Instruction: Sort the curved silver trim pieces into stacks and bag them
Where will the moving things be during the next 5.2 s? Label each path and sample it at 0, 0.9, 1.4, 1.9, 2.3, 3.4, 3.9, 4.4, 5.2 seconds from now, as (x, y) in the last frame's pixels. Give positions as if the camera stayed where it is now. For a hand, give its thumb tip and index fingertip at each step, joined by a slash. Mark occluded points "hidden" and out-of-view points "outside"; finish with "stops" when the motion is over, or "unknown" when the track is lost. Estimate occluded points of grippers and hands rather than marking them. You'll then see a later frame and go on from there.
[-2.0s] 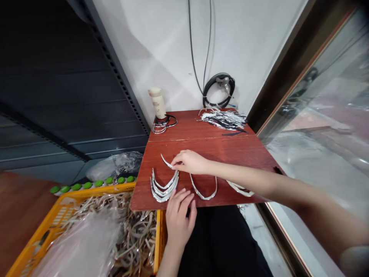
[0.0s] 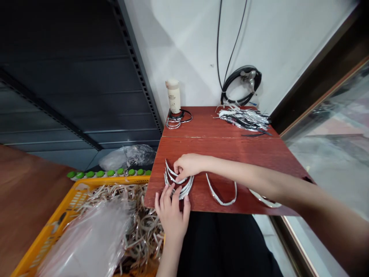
curved cream-silver trim piece: hidden (227, 100) (227, 97) (216, 160) (217, 163) (261, 187) stops
curved silver trim piece: hidden hidden hidden hidden hidden (230, 97) (224, 96) (217, 166) (220, 178)
right hand: (178, 180)/(178, 176) (227, 110)/(228, 108) (235, 105)/(233, 104) (231, 137)/(228, 139) (222, 164)/(220, 163) (234, 107)/(232, 110) (228, 99)/(226, 104) (231, 139)/(230, 143) (229, 178)/(227, 179)

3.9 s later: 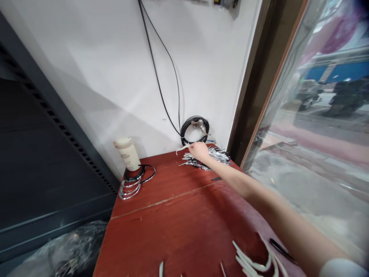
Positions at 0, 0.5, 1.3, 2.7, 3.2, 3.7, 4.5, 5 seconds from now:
curved silver trim piece: (184, 147) (201, 255) outside hidden hidden outside stops
curved silver trim piece: hidden hidden hidden (204, 142) (180, 186) (191, 245) outside outside
right hand: (190, 148)/(189, 151) (205, 200)/(206, 204) outside (196, 147)/(198, 146) (180, 172)/(178, 171) (190, 256)/(192, 245) (179, 226)/(174, 224) (155, 180)/(154, 182)

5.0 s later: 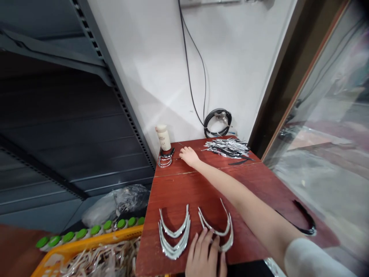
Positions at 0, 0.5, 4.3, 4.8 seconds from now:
curved black trim piece: (180, 150) (207, 180) hidden hidden
right hand: (182, 156)/(181, 158) (215, 187)/(218, 189) unknown

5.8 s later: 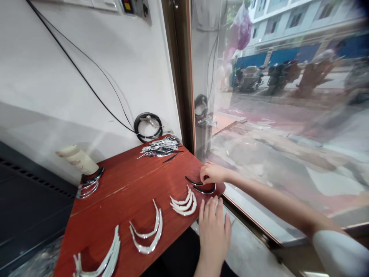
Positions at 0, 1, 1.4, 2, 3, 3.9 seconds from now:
curved black trim piece: (201, 184) (206, 190) (206, 190) hidden hidden hidden
pile of silver and black strips: (161, 147) (160, 148) (160, 149) (160, 148) (158, 154) (158, 154)
right hand: (203, 183)/(203, 184) (170, 158)/(169, 142) (171, 157)/(168, 141) (170, 154)/(168, 141) outside outside

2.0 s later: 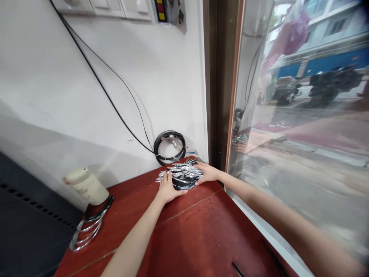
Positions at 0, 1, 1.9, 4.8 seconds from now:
pile of silver and black strips: (183, 175) (180, 186) stops

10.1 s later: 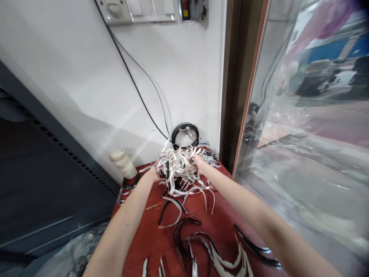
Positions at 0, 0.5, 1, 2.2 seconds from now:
curved black trim piece: (178, 227) (178, 227) (178, 227) (181, 200)
left hand: (165, 159)/(169, 163) (164, 164)/(167, 167) (164, 192)/(155, 181) (174, 204)/(170, 201)
right hand: (188, 153)/(184, 158) (191, 155)/(190, 160) (208, 182)/(208, 178) (187, 202)/(189, 199)

